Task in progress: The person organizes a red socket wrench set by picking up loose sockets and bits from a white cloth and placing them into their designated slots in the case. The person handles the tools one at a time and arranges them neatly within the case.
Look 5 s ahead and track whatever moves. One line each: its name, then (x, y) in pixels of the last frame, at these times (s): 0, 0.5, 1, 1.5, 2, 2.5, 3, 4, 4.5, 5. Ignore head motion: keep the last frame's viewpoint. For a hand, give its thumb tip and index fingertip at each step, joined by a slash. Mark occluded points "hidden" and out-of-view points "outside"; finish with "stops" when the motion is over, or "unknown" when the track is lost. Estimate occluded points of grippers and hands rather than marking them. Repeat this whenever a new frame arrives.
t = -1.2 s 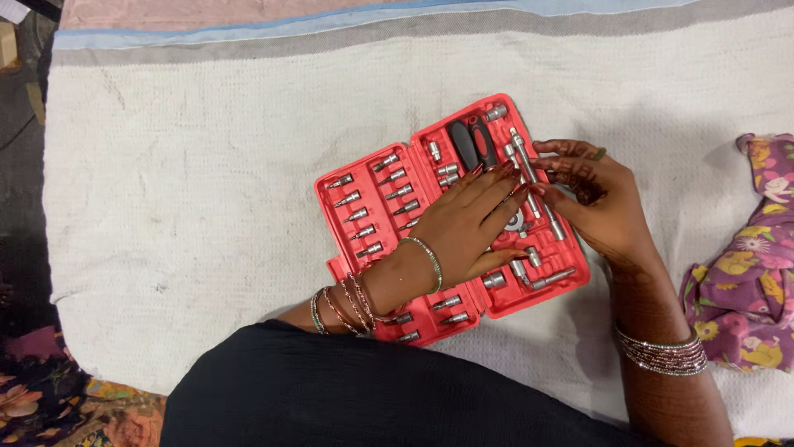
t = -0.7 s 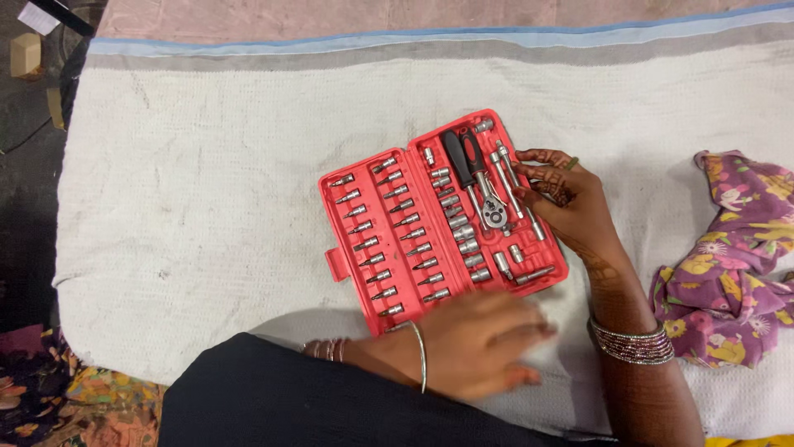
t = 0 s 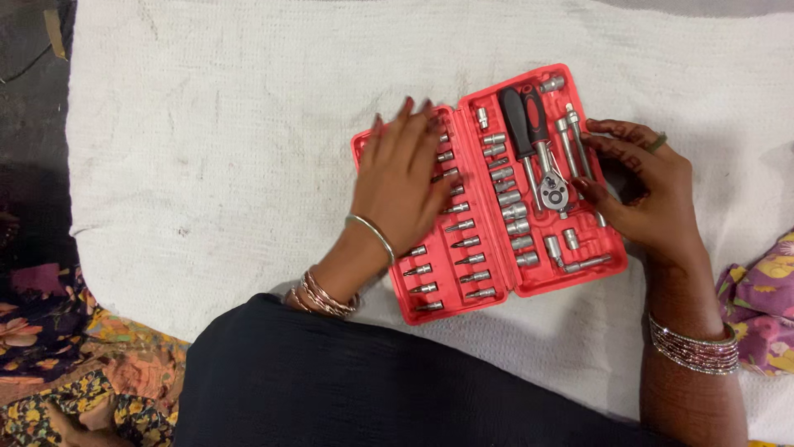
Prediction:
red socket wrench set case: (489, 196) (489, 196) (488, 198) (477, 196) stops
left hand: (456, 175)/(437, 122) (377, 125)/(375, 123) (300, 112)/(350, 74) (348, 108)/(427, 109) (343, 114)/(422, 114) (347, 114)/(430, 115) (344, 118)/(417, 116) (346, 113)/(429, 111) (345, 115)/(417, 111) (345, 118)/(419, 113)
right hand: (581, 180)/(588, 140) (579, 180)/(588, 145) (586, 164)/(595, 134) (580, 179)/(582, 153) (503, 219)/(535, 159) (678, 167)/(681, 129) (456, 311)/(489, 200) (551, 189)/(556, 129) (540, 230)/(541, 201) (585, 231)/(591, 211)

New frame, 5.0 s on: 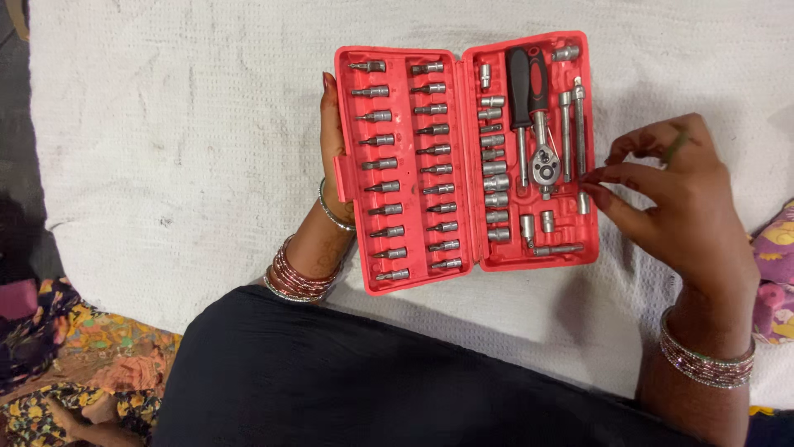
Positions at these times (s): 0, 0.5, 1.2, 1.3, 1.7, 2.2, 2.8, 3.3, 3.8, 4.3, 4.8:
left hand: (324, 76)/(406, 67) (324, 83)/(389, 74) (322, 84)/(388, 76) (323, 81)/(390, 76) (324, 76)/(403, 72) (325, 74)/(403, 69) (439, 167)/(440, 129) (487, 230)/(498, 178) (488, 208)/(484, 165) (464, 172)/(456, 139) (492, 217)/(472, 208)
right hand: (589, 191)/(596, 169) (554, 199)/(569, 186) (554, 195)/(572, 185) (553, 196)/(572, 188) (556, 187)/(563, 164) (573, 179)/(559, 148) (562, 181)/(542, 152) (543, 182)/(540, 149) (534, 203)/(521, 178) (516, 209)/(513, 175) (538, 194)/(542, 154)

